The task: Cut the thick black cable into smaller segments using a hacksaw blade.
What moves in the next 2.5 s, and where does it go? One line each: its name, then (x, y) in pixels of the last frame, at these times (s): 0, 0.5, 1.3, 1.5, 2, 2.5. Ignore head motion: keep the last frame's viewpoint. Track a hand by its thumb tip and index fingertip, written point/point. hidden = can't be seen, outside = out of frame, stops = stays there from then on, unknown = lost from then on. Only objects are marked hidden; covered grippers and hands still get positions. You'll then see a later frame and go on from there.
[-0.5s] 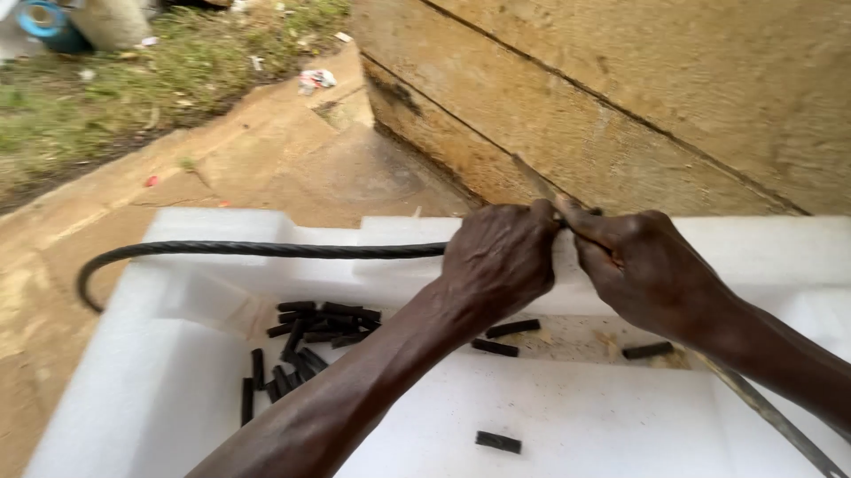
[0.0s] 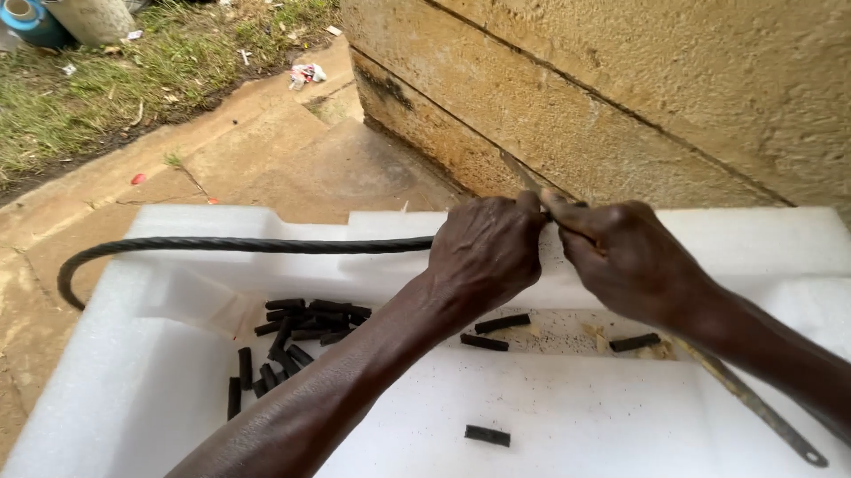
hacksaw blade: (658, 319) (661, 320) (688, 346) (692, 343) (695, 345) (716, 346)
long thick black cable: (286, 246) (285, 250) (294, 244) (298, 242) (293, 236) (306, 244)
left hand: (535, 226)/(535, 231) (524, 240)/(531, 226) (521, 236)/(525, 239) (540, 238)/(536, 232) (532, 243)/(533, 234) (536, 248)/(536, 241)
right hand: (574, 236)/(545, 195) (580, 249)/(550, 205) (609, 295)/(574, 228) (605, 274)/(568, 225) (616, 290)/(583, 238) (641, 296)/(600, 247)

